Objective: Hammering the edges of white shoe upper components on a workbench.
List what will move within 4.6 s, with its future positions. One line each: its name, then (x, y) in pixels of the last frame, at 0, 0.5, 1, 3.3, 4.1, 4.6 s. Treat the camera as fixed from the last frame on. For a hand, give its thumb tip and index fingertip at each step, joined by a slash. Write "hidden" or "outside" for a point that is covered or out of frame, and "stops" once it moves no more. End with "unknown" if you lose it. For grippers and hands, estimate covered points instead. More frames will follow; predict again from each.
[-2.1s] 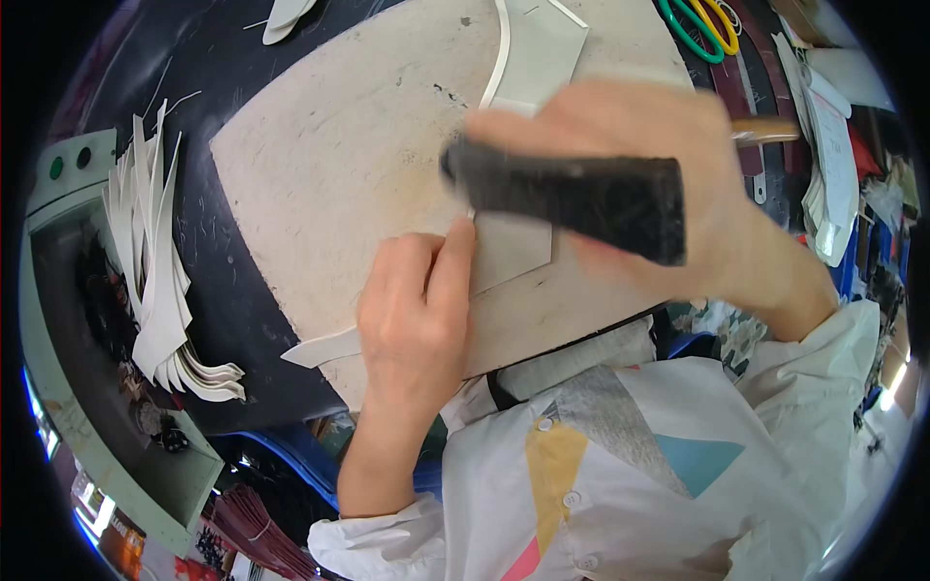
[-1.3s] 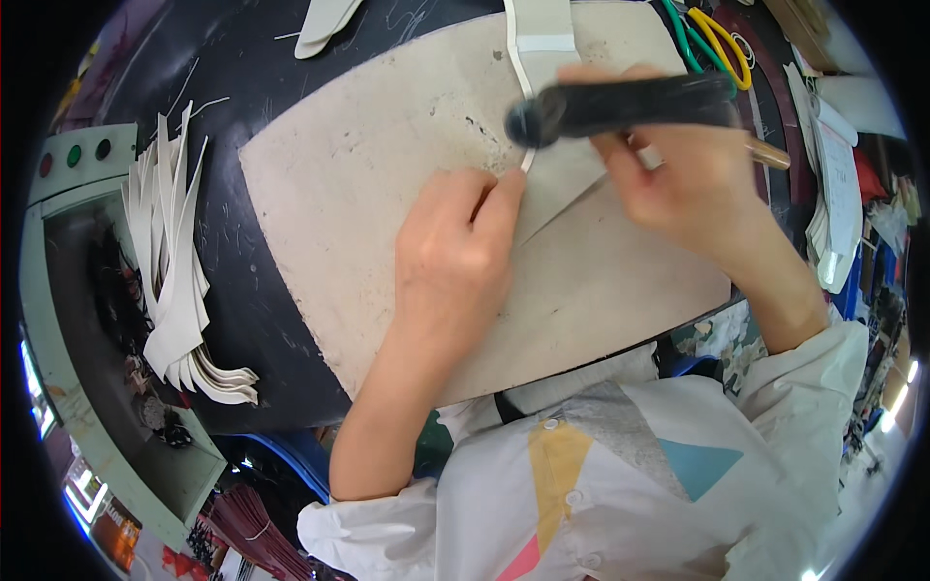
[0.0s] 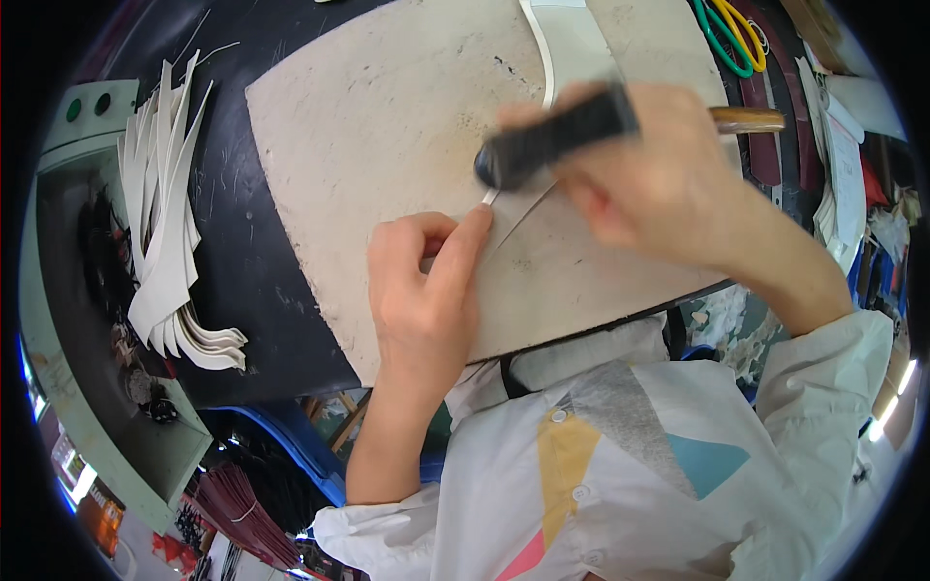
black hammer with wooden handle: (559, 135) (525, 165) (486, 204) (671, 149) (676, 43) (672, 44)
white shoe upper piece: (578, 70) (567, 74) (558, 86) hidden (573, 101) (394, 204)
left hand: (455, 259)/(479, 213) (445, 292)/(458, 251) (429, 327)/(441, 286) unknown
right hand: (590, 173)/(514, 131) (555, 213)/(474, 153) (524, 237)/(442, 202) (658, 159)/(639, 119) (679, 78)/(638, 25) (678, 68)/(619, 14)

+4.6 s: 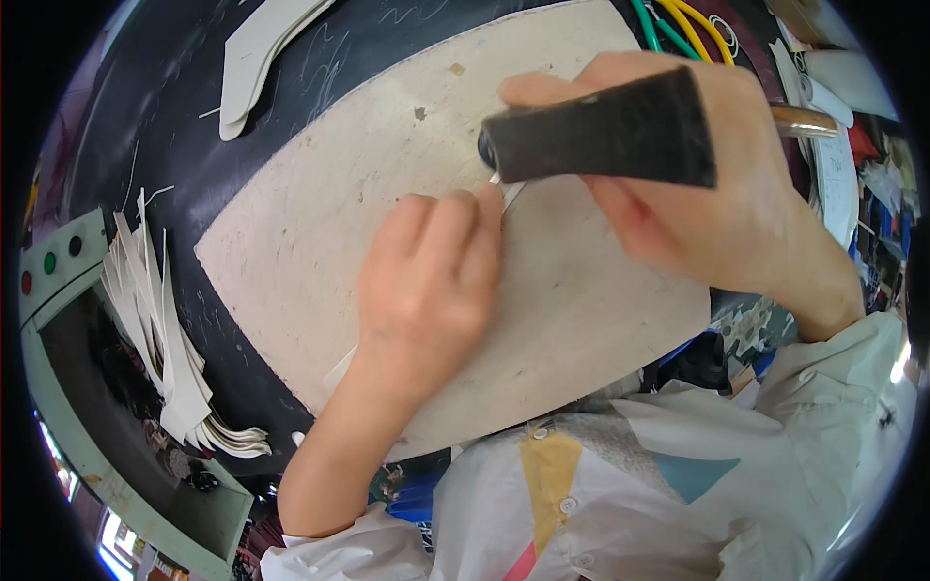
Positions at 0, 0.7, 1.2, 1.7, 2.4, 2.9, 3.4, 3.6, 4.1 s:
black hammer with wooden handle: (599, 131) (557, 154) (588, 41) (571, 107) (547, 154) (537, 221) (507, 202) (509, 196) (486, 263)
white shoe upper piece: (343, 372) (351, 408) (379, 405) (404, 433) (421, 389) (446, 425) (446, 410) (441, 385) (447, 375)
left hand: (465, 238)/(489, 199) (447, 294)/(467, 253) (456, 172)/(480, 143) (455, 233)/(475, 182) (434, 262)/(447, 228) (437, 281)/(440, 254) (422, 310)/(429, 277) (419, 331)/(418, 291) (410, 348)/(414, 312)
right hand: (611, 152)/(519, 116) (580, 201)/(497, 158) (587, 81)/(557, 56) (582, 121)/(501, 80) (570, 185)/(484, 160) (558, 224)/(480, 195) (543, 221)/(455, 210) (537, 236)/(446, 225) (506, 266)/(413, 258)

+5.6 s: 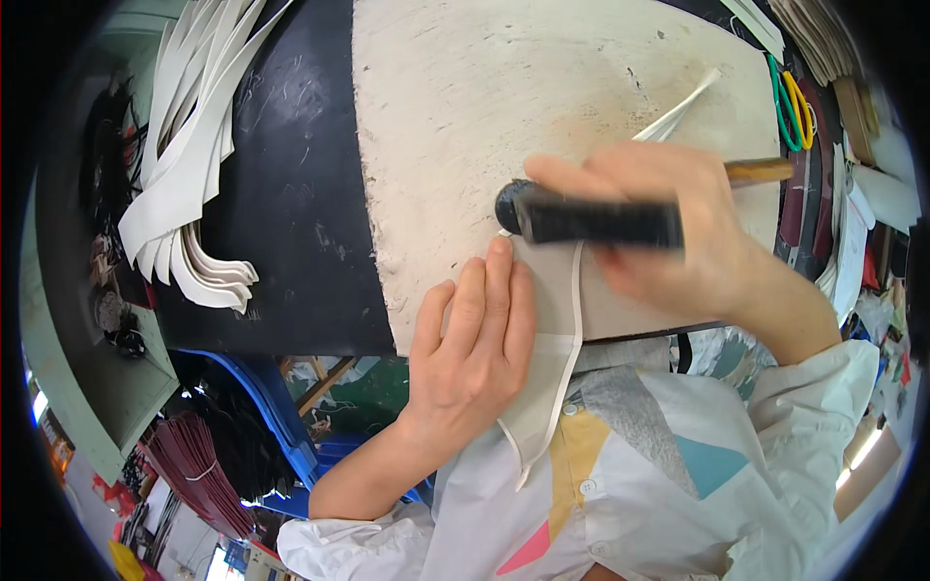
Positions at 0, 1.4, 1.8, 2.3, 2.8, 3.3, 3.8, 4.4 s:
black hammer with wooden handle: (593, 219) (695, 139) (687, 138) (756, 147) (875, 190) (721, 148) (716, 152) (761, 138)
white shoe upper piece: (552, 290) (169, 207) stops
white shoe upper piece: (756, 22) (756, 22) hidden hidden (745, 328) (717, 300) (718, 305) (731, 302)
left hand: (498, 307)/(508, 271) outside outside unknown
right hand: (586, 230)/(535, 163) (684, 150)/(680, 93) (676, 151)/(678, 94) (753, 167)/(767, 123) (856, 187)/(865, 173) (719, 175)/(718, 143) (711, 167)/(699, 116) (741, 155)/(733, 111)

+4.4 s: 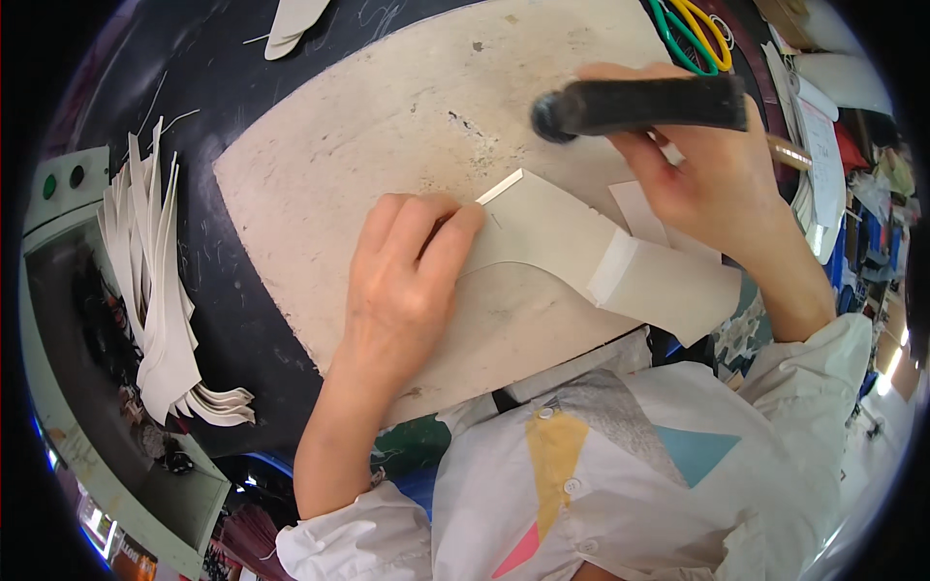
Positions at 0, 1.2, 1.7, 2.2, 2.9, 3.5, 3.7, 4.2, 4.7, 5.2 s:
black hammer with wooden handle: (639, 106) (521, 192) (489, 242) (465, 216) (452, 226) (463, 248) (467, 267) (463, 250) (463, 170) (559, 245)
white shoe upper piece: (676, 290) (521, 248) (527, 276) (481, 251) (484, 249) (659, 297) (661, 302) (660, 297) (610, 272) (491, 294)
left hand: (438, 241)/(476, 207) (411, 264)/(437, 223) (409, 270)/(410, 244) (416, 276)/(400, 259) (437, 278)/(410, 270) (433, 277)/(416, 276) (431, 276)/(413, 291) (431, 284)/(413, 279) (380, 250)/(370, 242) (318, 84)/(315, 74)
right hand: (625, 136)/(587, 95) (542, 185)/(459, 148) (524, 221)/(420, 187) (496, 221)/(393, 215) (489, 224)/(389, 223) (487, 248)/(393, 217) (495, 246)/(387, 223) (492, 254)/(397, 227) (484, 169)/(406, 158) (543, 250)/(517, 224)

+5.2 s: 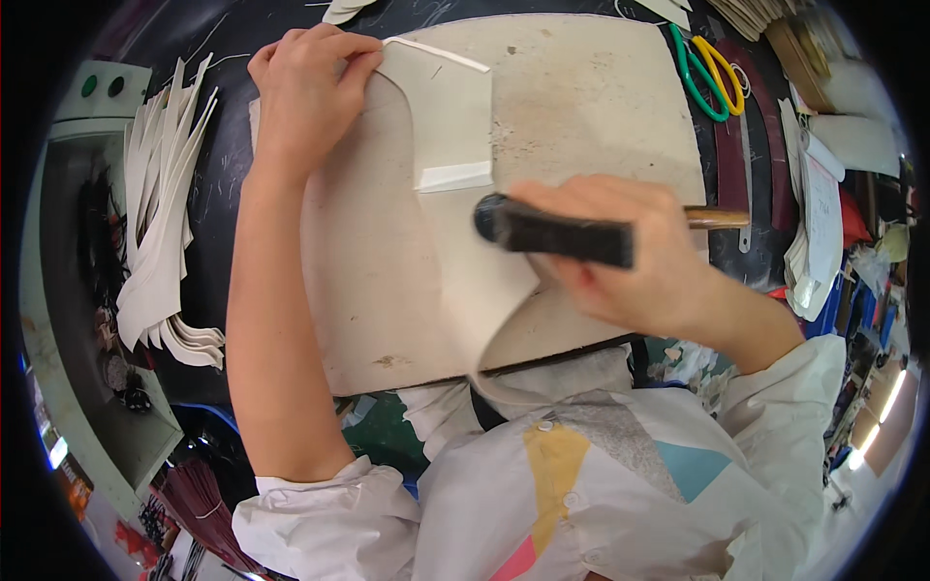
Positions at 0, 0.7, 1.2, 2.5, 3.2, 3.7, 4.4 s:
black hammer with wooden handle: (557, 234) (571, 158) (578, 163) (538, 180) (536, 195) (575, 211) (556, 244)
white shoe upper piece: (482, 283) (458, 387) (446, 381) (444, 392) (447, 397) (454, 408) (532, 292)
left hand: (367, 54)/(367, 45) (465, 202)/(459, 190) (471, 215)/(460, 202) (478, 224)/(458, 222) (477, 230)/(460, 215) (478, 235)/(475, 221) (496, 270)/(481, 247)
right hand: (541, 238)/(521, 206) (581, 178)/(531, 139) (566, 177)/(500, 134) (550, 192)/(488, 153) (541, 197)/(486, 150) (544, 204)/(488, 143) (551, 208)/(493, 177)

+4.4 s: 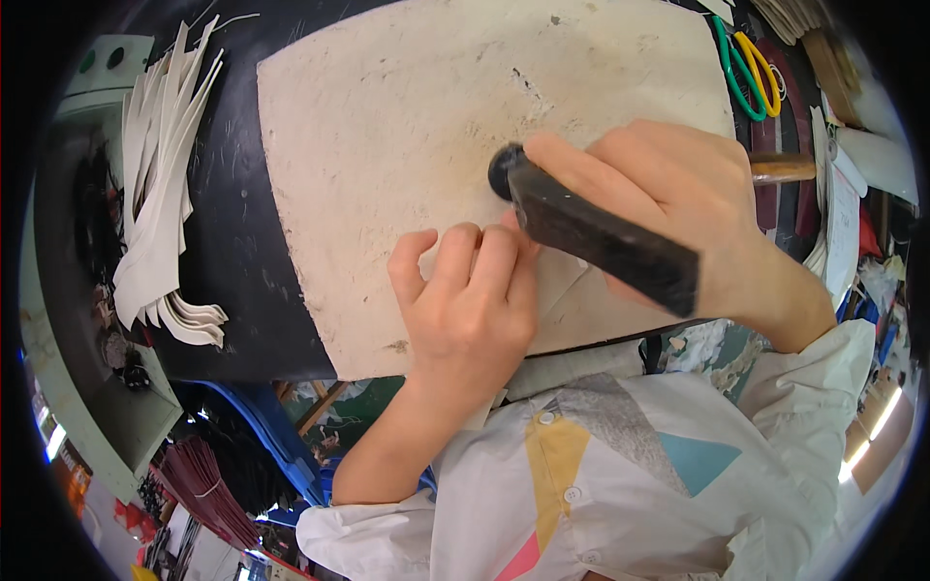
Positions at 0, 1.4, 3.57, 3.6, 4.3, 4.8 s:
black hammer with wooden handle: (596, 232) (661, 123) (566, 175) (569, 202) (608, 111) (566, 165)
white shoe upper piece: (559, 279) (153, 495) (515, 273) (514, 278) (546, 224) (531, 249)
left hand: (522, 252)/(509, 227) (158, 518)/(126, 498) (458, 283)/(477, 245) (458, 284)/(477, 243) (495, 234)/(508, 208) (444, 291)/(476, 248)
right hand: (590, 193)/(534, 154) (652, 143)/(638, 101) (589, 189)/(531, 110) (587, 206)/(528, 131) (609, 158)/(552, 111) (574, 231)/(522, 165)

